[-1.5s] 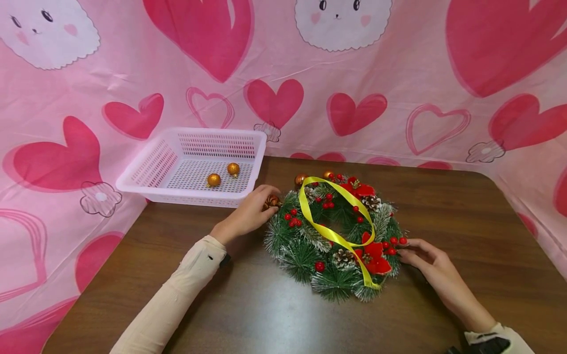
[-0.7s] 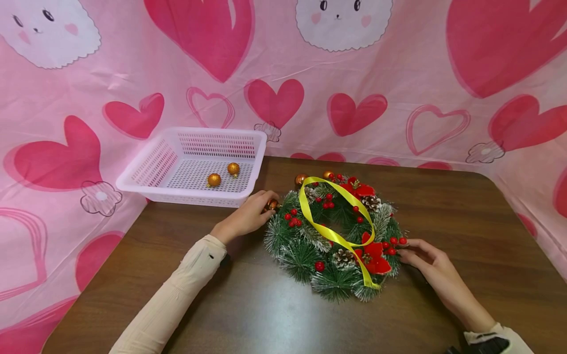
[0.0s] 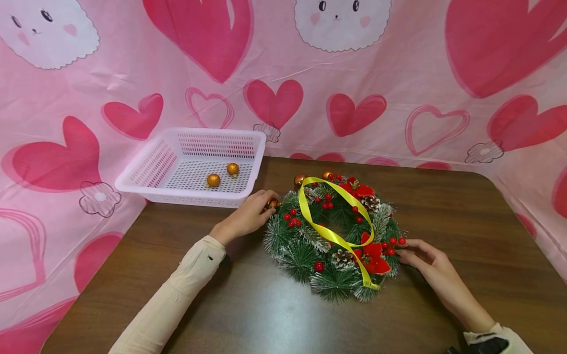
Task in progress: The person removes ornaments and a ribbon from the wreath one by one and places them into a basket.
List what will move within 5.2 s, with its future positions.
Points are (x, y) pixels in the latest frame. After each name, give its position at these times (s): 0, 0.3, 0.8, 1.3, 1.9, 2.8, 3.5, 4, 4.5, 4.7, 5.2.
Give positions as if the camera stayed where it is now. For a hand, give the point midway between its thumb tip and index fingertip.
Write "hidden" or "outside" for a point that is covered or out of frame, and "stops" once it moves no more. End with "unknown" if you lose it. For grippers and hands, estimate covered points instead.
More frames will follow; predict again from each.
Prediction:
shiny gold ball ornament: (272, 205) (274, 203) (275, 198) (277, 198) (278, 197) (277, 192) (273, 187) (266, 180) (256, 174) (250, 170) (237, 164)
left hand: (277, 205) (279, 204) (279, 199) (282, 198) (282, 197) (281, 192) (277, 187) (270, 180) (261, 173) (254, 169) (239, 162)

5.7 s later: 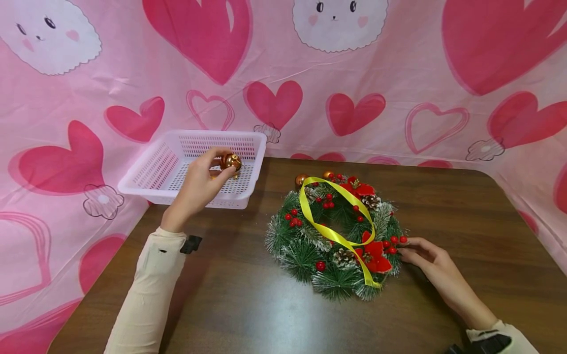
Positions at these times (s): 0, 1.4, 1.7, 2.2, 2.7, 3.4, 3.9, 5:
shiny gold ball ornament: (231, 162) (230, 173) (230, 174) (239, 190) stops
left hand: (231, 161) (230, 172) (231, 173) (232, 174) (233, 170) (252, 171) (275, 182) (298, 177)

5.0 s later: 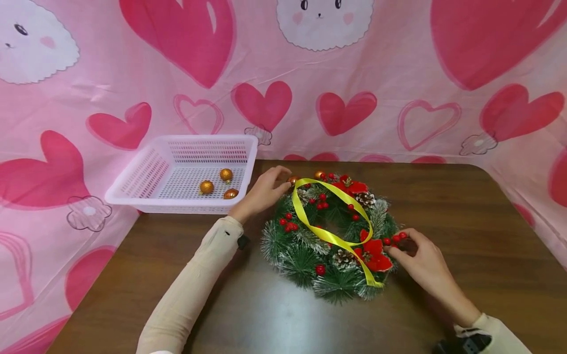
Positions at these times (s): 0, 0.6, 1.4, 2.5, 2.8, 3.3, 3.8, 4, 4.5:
shiny copper-gold ball ornament: (292, 182) (292, 187) (289, 185) (289, 178) (288, 176) (287, 174) (283, 172) (280, 169) (273, 163)
left hand: (290, 179) (294, 184) (290, 185) (291, 177) (290, 174) (288, 172) (284, 169) (281, 167) (274, 161)
right hand: (392, 245) (403, 240) stops

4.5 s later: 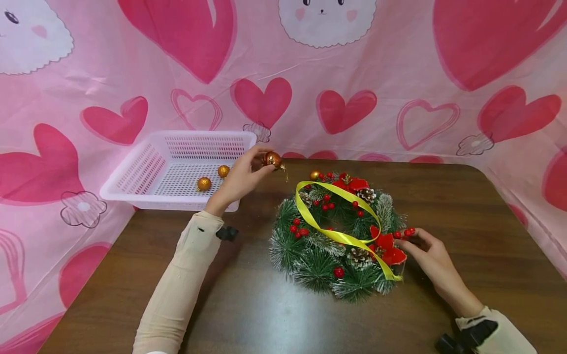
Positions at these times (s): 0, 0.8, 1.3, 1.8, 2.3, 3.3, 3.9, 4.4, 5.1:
shiny copper-gold ball ornament: (273, 160) (266, 151) (253, 155) (234, 163) (224, 161) (211, 169) (209, 176) hidden hidden
left hand: (274, 159) (265, 148) (252, 154) (232, 161) (221, 159) (207, 167) (206, 173) (207, 173) (213, 170)

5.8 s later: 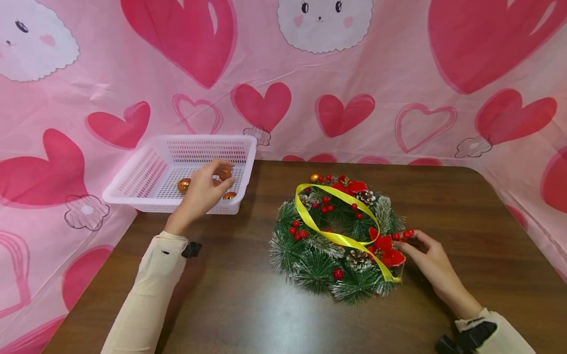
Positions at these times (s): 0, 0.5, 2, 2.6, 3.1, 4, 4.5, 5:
left hand: (232, 173) (253, 177) (302, 165) (310, 169) (315, 178) (314, 175) stops

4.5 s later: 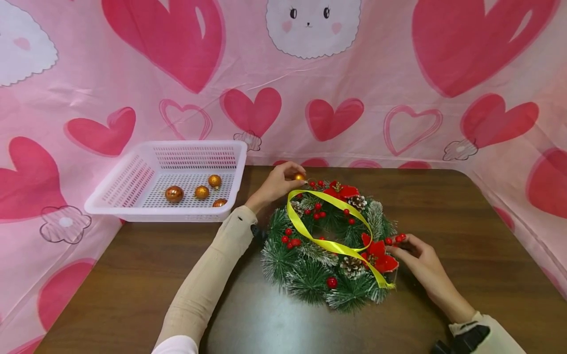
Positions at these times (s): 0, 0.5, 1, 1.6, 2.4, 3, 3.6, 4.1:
small matte gold ball ornament: (299, 178) (299, 177) (299, 173) (298, 166) (287, 176) (267, 182) (241, 184) (222, 183)
left hand: (305, 178) (305, 178) (305, 174) (304, 167) (290, 171) (267, 177) (240, 179) (220, 177)

